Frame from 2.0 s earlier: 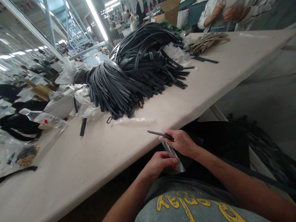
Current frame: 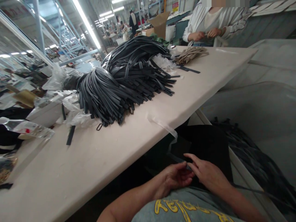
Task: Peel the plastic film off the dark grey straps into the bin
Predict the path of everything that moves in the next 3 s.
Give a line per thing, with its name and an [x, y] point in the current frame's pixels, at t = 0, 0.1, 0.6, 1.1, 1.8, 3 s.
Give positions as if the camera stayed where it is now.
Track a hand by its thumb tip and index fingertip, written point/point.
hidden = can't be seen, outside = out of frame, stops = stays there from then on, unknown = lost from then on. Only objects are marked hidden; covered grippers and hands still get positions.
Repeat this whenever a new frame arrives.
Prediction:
dark grey strap: [189, 166] [187, 164] [187, 165] [186, 161] [186, 163] [218, 214]
clear plastic film sleeve: [170, 131] [168, 133] [168, 157] [173, 155] [171, 154] [210, 209]
left hand: [185, 161]/[188, 166] [177, 158]/[180, 163] [174, 157]/[177, 161] [177, 155]/[178, 158] [173, 153]/[175, 155] [195, 153]/[199, 156]
right hand: [192, 164]/[186, 158] [191, 165]/[186, 156] [190, 165]/[184, 155] [189, 162]/[183, 155] [186, 166]/[179, 157] [254, 149]/[239, 150]

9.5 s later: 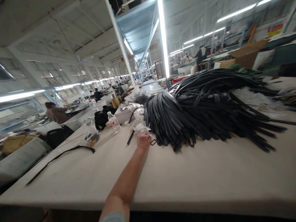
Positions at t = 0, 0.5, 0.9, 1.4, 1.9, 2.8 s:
dark grey strap: hidden [230, 195] [207, 181] [218, 183] outside outside
clear plastic film sleeve: [142, 129] [172, 158] [190, 182] [194, 178] [178, 168] [182, 172]
left hand: [155, 136]/[153, 140] [205, 194]/[209, 192] outside [228, 216]/outside [211, 191]/[212, 198] [215, 196]/[216, 200]

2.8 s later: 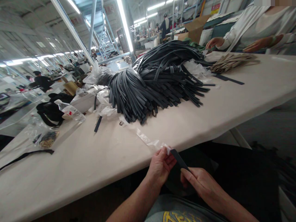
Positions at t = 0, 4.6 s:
dark grey strap: [181, 162] [186, 200]
clear plastic film sleeve: [145, 138] [186, 200]
left hand: [166, 146]/[168, 148] [170, 143]/[176, 140]
right hand: [181, 167]/[185, 185] [230, 163]/[214, 161]

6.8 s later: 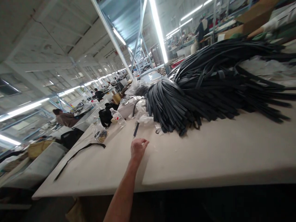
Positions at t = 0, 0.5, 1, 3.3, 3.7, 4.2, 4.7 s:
clear plastic film sleeve: hidden [152, 125] [172, 143] hidden [176, 145] [172, 136] [186, 151]
small bunch of dark grey straps: hidden hidden hidden [191, 111] [208, 121] [236, 178] [262, 220]
left hand: [149, 142]/[148, 143] [161, 133]/[161, 134] [195, 169]/[197, 173] unknown

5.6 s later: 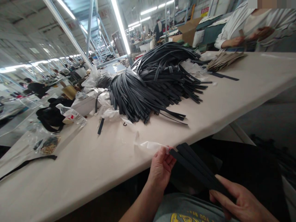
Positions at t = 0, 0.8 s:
right hand: [206, 190]/[212, 200] [201, 187]/[208, 196]

